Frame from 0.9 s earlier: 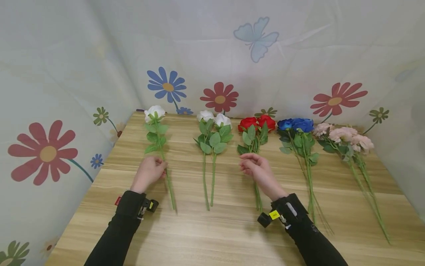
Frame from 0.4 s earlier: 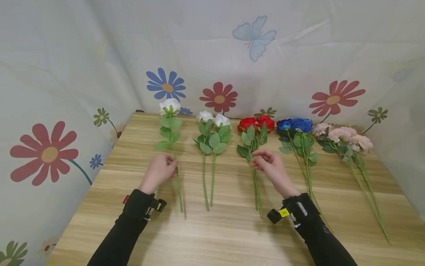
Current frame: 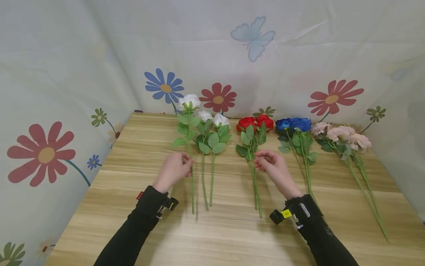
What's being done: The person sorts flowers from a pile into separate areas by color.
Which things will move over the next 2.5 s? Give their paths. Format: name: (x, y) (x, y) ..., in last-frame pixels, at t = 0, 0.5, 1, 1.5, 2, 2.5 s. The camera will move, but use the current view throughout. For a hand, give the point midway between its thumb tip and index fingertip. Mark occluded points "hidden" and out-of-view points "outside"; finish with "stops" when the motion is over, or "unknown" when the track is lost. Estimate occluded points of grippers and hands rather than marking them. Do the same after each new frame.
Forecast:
single white rose: (189, 139) (209, 141) (209, 147) hidden hidden hidden
left hand: (197, 162) (212, 165) (211, 172) (214, 171) (210, 171) unknown

